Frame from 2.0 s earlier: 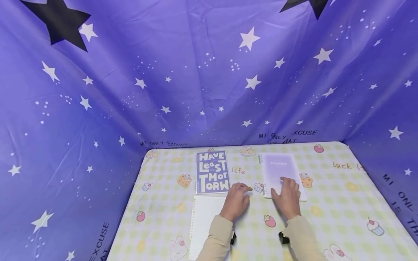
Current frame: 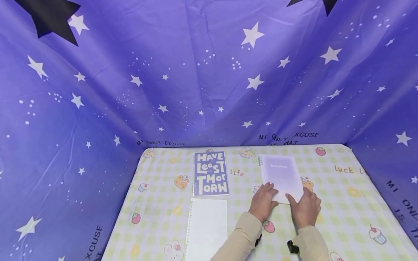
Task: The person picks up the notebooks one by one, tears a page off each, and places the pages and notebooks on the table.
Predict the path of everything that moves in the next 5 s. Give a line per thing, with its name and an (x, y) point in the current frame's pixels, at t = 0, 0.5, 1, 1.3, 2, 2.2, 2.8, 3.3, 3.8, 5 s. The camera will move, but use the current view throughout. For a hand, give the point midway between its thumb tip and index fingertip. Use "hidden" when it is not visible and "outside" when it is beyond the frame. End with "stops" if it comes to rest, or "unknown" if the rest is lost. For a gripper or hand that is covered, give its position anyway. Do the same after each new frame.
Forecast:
pale lavender spiral notebook: (282, 178) (282, 178) (281, 178) (281, 178) (282, 177) (282, 177) (279, 174) (275, 173) (272, 175) (264, 176)
left hand: (285, 198) (285, 195) (283, 196) (283, 195) (283, 193) (283, 194) (283, 193) (280, 189) (274, 185) (251, 174)
right hand: (303, 193) (307, 191) (308, 192) (308, 191) (308, 186) (308, 184) (298, 181) (287, 178) (276, 179) (261, 189)

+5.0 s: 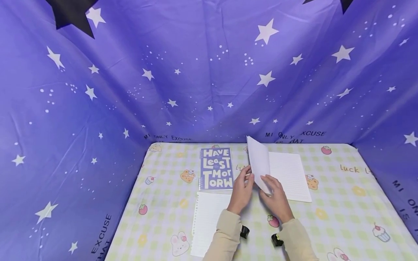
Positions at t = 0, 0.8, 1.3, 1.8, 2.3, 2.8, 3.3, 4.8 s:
left hand: (258, 170) (245, 177) (243, 184) (242, 185) (271, 187) (279, 194) (277, 195) (277, 189)
right hand: (267, 185) (263, 190) (260, 195) (261, 195) (276, 174) (283, 165) (289, 159) (288, 169)

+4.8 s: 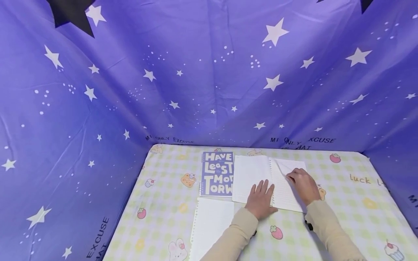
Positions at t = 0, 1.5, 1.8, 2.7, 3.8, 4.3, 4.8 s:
white lined notebook page: (287, 186) (286, 192) (284, 198) (287, 213) (288, 231) hidden hidden
left hand: (281, 198) (282, 197) (282, 196) (274, 189) (275, 191) (278, 193) (280, 194)
right hand: (293, 177) (289, 205) (292, 215) (300, 237) (300, 260) unknown

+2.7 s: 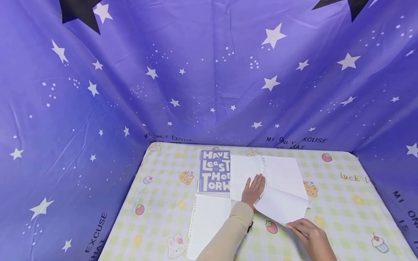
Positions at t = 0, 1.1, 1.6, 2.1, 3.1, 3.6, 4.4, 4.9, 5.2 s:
white lined notebook page: (282, 207) (283, 223) hidden hidden (291, 221) (290, 225) (281, 233) stops
left hand: (270, 186) (271, 188) (273, 190) (275, 191) (276, 207) (273, 219) (267, 235) (265, 235) (265, 232)
right hand: (294, 230) (294, 251) unknown

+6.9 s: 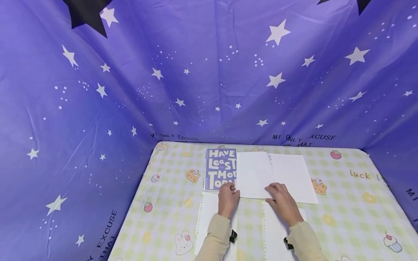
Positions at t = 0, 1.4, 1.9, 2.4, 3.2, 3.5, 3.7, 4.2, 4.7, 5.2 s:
pale lavender spiral notebook: (273, 176) (273, 176) (274, 175) (276, 176) (278, 175) (280, 174) (281, 173) (284, 173) stops
left hand: (242, 190) (246, 185) (250, 182) (256, 180) (269, 179) (272, 178) (275, 179) (285, 186) (291, 192) (291, 196)
right hand: (272, 195) (264, 192) (258, 188) (259, 186) (270, 183) (275, 181) (278, 179) (291, 179) (302, 181) (308, 183)

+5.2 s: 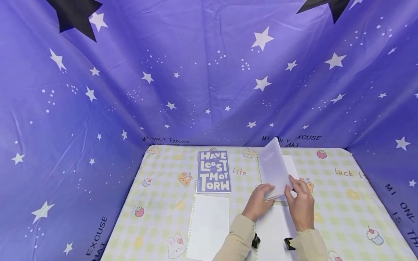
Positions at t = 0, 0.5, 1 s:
right hand: (296, 181) (304, 185) (310, 189)

